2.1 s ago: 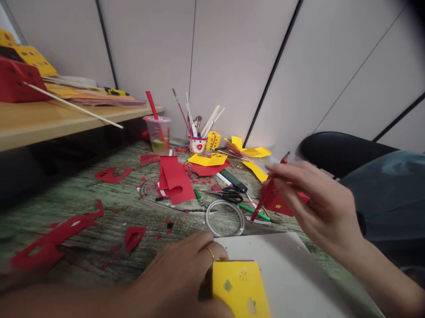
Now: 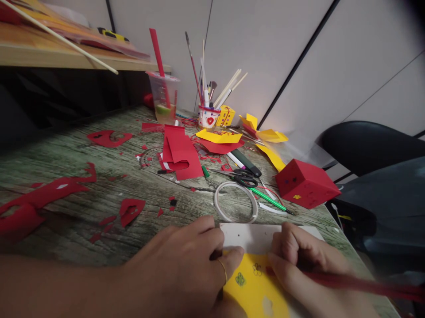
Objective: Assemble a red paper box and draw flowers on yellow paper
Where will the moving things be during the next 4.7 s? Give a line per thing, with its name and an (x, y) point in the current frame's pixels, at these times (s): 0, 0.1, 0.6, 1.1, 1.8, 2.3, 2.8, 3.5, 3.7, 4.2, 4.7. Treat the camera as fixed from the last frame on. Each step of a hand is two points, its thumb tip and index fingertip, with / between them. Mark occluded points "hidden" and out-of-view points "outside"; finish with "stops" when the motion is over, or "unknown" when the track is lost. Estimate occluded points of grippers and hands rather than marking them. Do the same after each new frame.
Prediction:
red pencil: (352, 284) (360, 279) (361, 246) (248, 201) stops
yellow paper with flower drawings: (256, 286) (257, 287) (252, 281) (266, 294) (288, 229) (363, 181) hidden hidden hidden (322, 218) (278, 148)
black-handled scissors: (240, 177) (240, 177) (240, 177) (240, 177) (250, 173) hidden outside (353, 253) (364, 260) (368, 253) (281, 258)
small yellow paper scrap: hidden hidden hidden hidden hidden hidden hidden hidden hidden (309, 214) (262, 194)
left hand: (226, 300)/(237, 266) (224, 303)/(237, 265) (225, 298)/(235, 259) (241, 303)/(239, 277) (285, 226)/(257, 197) (366, 188)/(344, 146) unknown
right hand: (273, 258)/(300, 275) (274, 248)/(305, 269) (306, 211)/(304, 211) (271, 183)/(268, 190) (251, 172)/(249, 161) unknown

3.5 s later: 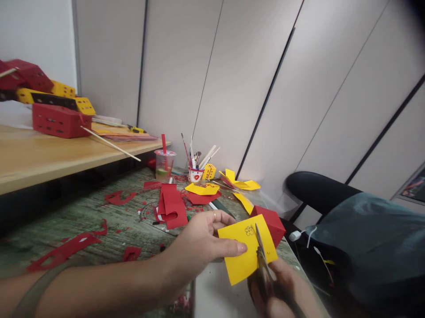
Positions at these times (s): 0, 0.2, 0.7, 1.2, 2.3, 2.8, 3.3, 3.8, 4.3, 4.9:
yellow paper with flower drawings: (246, 247) (247, 251) (233, 237) (219, 203) (214, 310) stops
black-handled scissors: (264, 263) (264, 264) (268, 260) (245, 294) (228, 279) stops
green marker: (237, 239) (237, 239) (237, 239) (237, 239) (291, 300) outside outside (276, 317) stops
small yellow paper scrap: hidden hidden (254, 246) (231, 236) stops
left hand: (249, 250)/(239, 230) (250, 251)/(238, 232) (240, 236)/(236, 224) (222, 204)/(220, 191) (208, 300)/(220, 306) (206, 297)/(218, 309) (206, 298)/(218, 310) (207, 297)/(219, 308) (206, 297)/(219, 309) (206, 299)/(218, 311)
right hand: (255, 301)/(246, 274) (259, 310)/(243, 271) (255, 272)/(263, 289) (268, 303)/(260, 295) (230, 297)/(249, 305) (232, 307)/outside stops

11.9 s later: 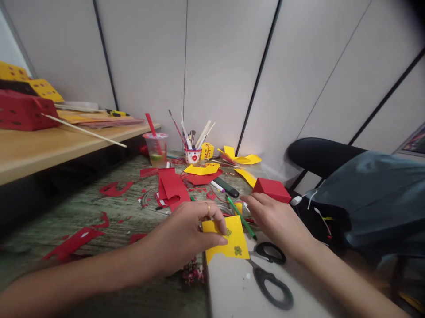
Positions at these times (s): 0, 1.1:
yellow paper with flower drawings: (226, 240) (227, 230)
black-handled scissors: (258, 265) (285, 232)
left hand: (225, 238)/(222, 235) (236, 226)/(237, 213)
right hand: (258, 212)/(245, 207) (281, 254)/(274, 232)

